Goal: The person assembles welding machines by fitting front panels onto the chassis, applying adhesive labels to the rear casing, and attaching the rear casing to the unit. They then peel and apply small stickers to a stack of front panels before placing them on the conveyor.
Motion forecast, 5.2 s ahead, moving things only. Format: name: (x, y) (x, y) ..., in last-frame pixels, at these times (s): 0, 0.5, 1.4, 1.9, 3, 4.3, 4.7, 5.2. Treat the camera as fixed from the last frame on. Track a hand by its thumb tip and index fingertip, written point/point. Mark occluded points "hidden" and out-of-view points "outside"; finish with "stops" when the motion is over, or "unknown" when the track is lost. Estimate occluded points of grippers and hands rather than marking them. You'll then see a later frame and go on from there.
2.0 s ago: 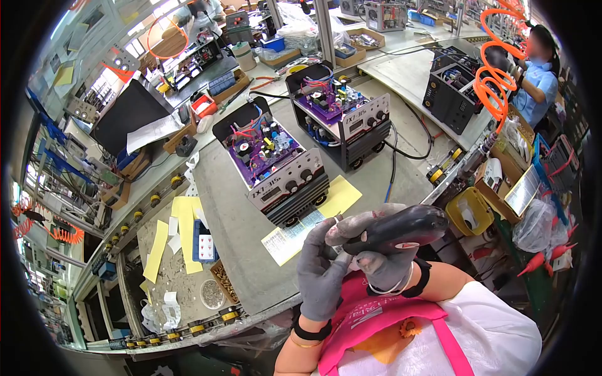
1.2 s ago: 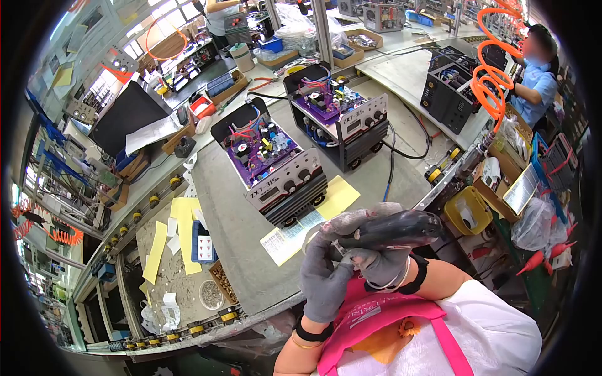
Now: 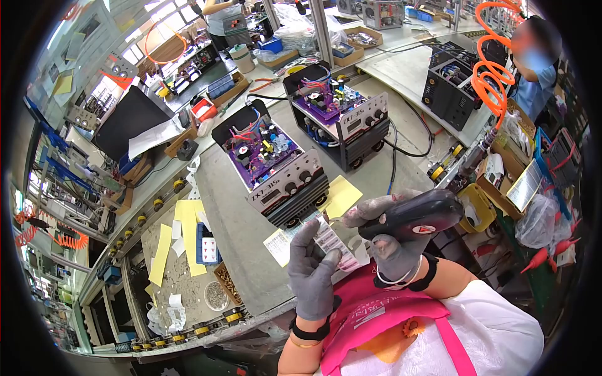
black handheld scanner: (417, 216) (412, 223) (399, 239) (397, 239) (347, 214) hidden hidden (510, 185)
long white strip of barcode labels: (337, 244) (336, 245) (336, 254) (340, 254) (328, 236) (444, 202) (485, 199) (485, 199)
yellow sheet of silver labels: (312, 222) (312, 222) (312, 222) (312, 222) (312, 222) (324, 214) (319, 217) (396, 196)
left hand: (337, 256)/(313, 222) (337, 254)/(313, 223) (349, 256)/(335, 227) (358, 256)/(344, 236) (336, 237)/(318, 221) (299, 256)/(291, 242) (307, 249)/(300, 242) (400, 255)/(396, 236)
right hand: (372, 250)/(404, 190) (361, 258)/(396, 200) (346, 270)/(357, 225) (348, 270)/(362, 223) (343, 249)/(346, 234) (501, 171)/(501, 169) (476, 179)/(476, 167) (390, 230)/(385, 213)

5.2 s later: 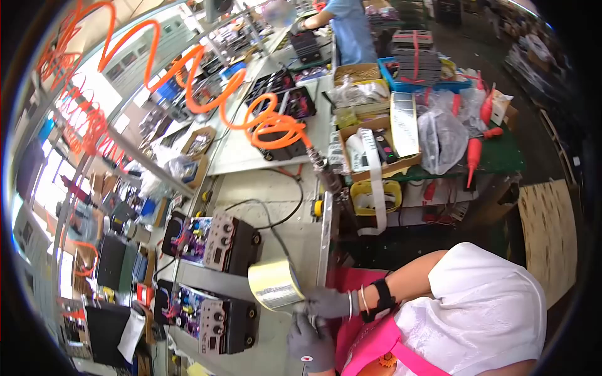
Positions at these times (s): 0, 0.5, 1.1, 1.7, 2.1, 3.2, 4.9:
yellow sheet of silver labels: (276, 285) (391, 109) (395, 123) stops
stack of white front panel overlays: (358, 152) (358, 152) (358, 146) (358, 140) (376, 131) outside hidden
left hand: (317, 317)/(298, 311) (334, 302)/(314, 293) (337, 293)/(321, 284) (335, 297)/(321, 289) (332, 301)/(316, 291) outside/(275, 362) unknown
right hand: (293, 309)/(284, 297) (407, 112)/(407, 97) (357, 162)/(354, 160) (358, 158)/(352, 141) (387, 132)/(384, 128) (255, 241)/(243, 218) unknown

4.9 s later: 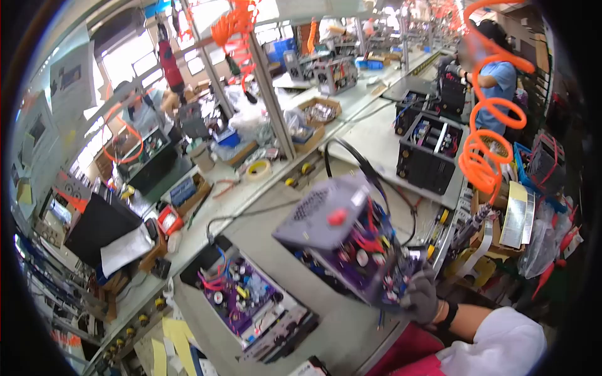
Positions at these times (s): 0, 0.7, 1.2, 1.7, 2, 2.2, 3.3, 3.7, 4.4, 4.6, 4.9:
open welding machine with purple circuit board: hidden (291, 223) (276, 204) (305, 239) (305, 239) (305, 239) (305, 239) (305, 239) (272, 279) (261, 292) (195, 346)
open welding machine with purple circuit board: (252, 303) (252, 303) (252, 303) (252, 303) (252, 303) (252, 303) (252, 303) (252, 303) (211, 323) (199, 328) outside
large grey pallet board: (310, 291) (310, 291) (310, 291) (310, 291) (310, 291) (310, 291) (310, 291) (308, 306) (304, 328) (303, 336) (230, 373)
black power cable: hidden (378, 249) (378, 249) (378, 249) (384, 244) (392, 244) (355, 324) (350, 326) (336, 325) (331, 324) (256, 363)

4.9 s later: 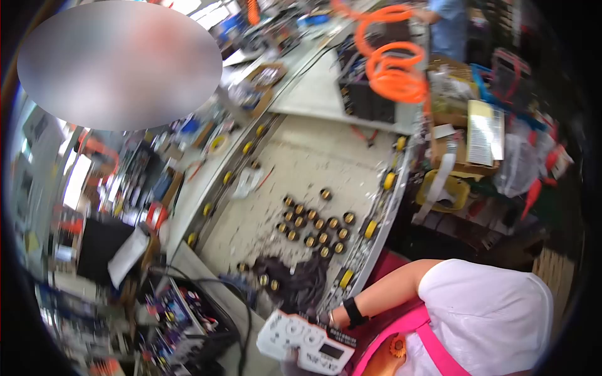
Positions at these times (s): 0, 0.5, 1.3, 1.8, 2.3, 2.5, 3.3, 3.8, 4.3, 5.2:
stack of white front panel overlays: (305, 344) (314, 324) (274, 326) (276, 329) (276, 324) (273, 323) (272, 323) (267, 321) (271, 324) (272, 315)
open welding machine with purple circuit board: (193, 315) outside stops
large grey pallet board: (226, 334) outside stops
black power cable: (247, 320) outside stops
left hand: (289, 347)/(300, 322) (307, 330)/(305, 306) (265, 334)/(259, 321) (271, 332)/(265, 317) (271, 331)/(265, 316) (263, 330)/(260, 317) (262, 334)/(261, 315) (246, 346)/(247, 332) (261, 331)/(259, 320) (263, 333)/(254, 324)
right hand: (295, 336)/(288, 332) (299, 291)/(303, 294) (269, 291)/(266, 289) (263, 307)/(263, 302) (264, 295)/(265, 292) (265, 292)/(268, 289) (266, 306)/(261, 301) (268, 286)/(264, 281) (261, 305)/(261, 301) (268, 283)/(266, 279)

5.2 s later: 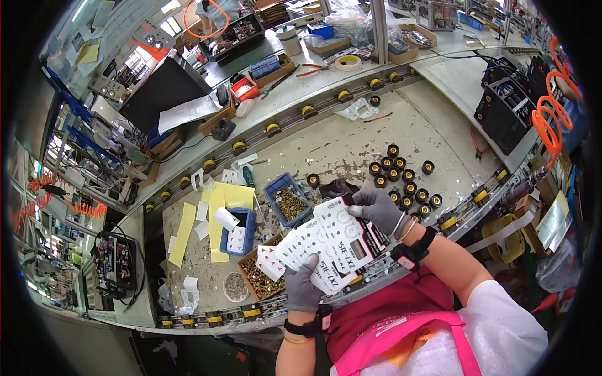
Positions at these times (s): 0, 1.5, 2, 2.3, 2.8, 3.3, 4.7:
long white strip of barcode labels: (506, 230) (506, 230) (506, 230) (506, 230) (506, 230) (506, 230) (409, 243)
stack of white front panel overlays: (331, 244) (336, 248) (357, 229) (359, 229) (382, 232) (418, 235) (397, 222)
left hand: (311, 257)/(305, 243) (320, 249)/(319, 239) (267, 258)/(275, 250) (305, 243)/(309, 234) (350, 237)/(347, 221) (410, 239)/(407, 222) (443, 268)/(448, 263)
right hand: (349, 211)/(347, 206) (336, 232)/(331, 224) (356, 201)/(356, 196) (351, 227)/(348, 220) (422, 223)/(425, 204) (537, 208)/(539, 204) (459, 257)/(446, 251)

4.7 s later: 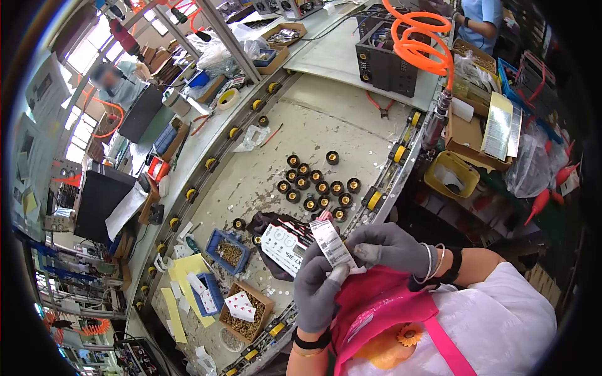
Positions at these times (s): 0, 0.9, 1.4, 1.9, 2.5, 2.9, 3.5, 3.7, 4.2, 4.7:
long white strip of barcode labels: (333, 244) (340, 257) (331, 254) (331, 258) (331, 259) (347, 266) (337, 249) (334, 258) (334, 259) (397, 236)
stack of white front panel overlays: (285, 247) (285, 247) (285, 247) (285, 247) (285, 247) (285, 247) (290, 251) (286, 252) (275, 258) (387, 194)
left hand: (344, 271)/(349, 263) (327, 269)/(315, 257) (338, 270)/(306, 257) (349, 271)/(318, 254) (332, 274)/(289, 248) (344, 277)/(311, 248) (280, 255)/(274, 252) (283, 253)/(278, 251) (266, 258)/(257, 249) (356, 224)/(338, 200)
right hand: (358, 252)/(346, 250) (354, 263)/(355, 261) (351, 263)/(342, 255) (348, 261)/(341, 257) (348, 273)/(344, 262) (346, 260)/(334, 244) (303, 233)/(300, 213) (299, 246)/(294, 232) (300, 246)/(290, 241) (417, 205)/(399, 190)

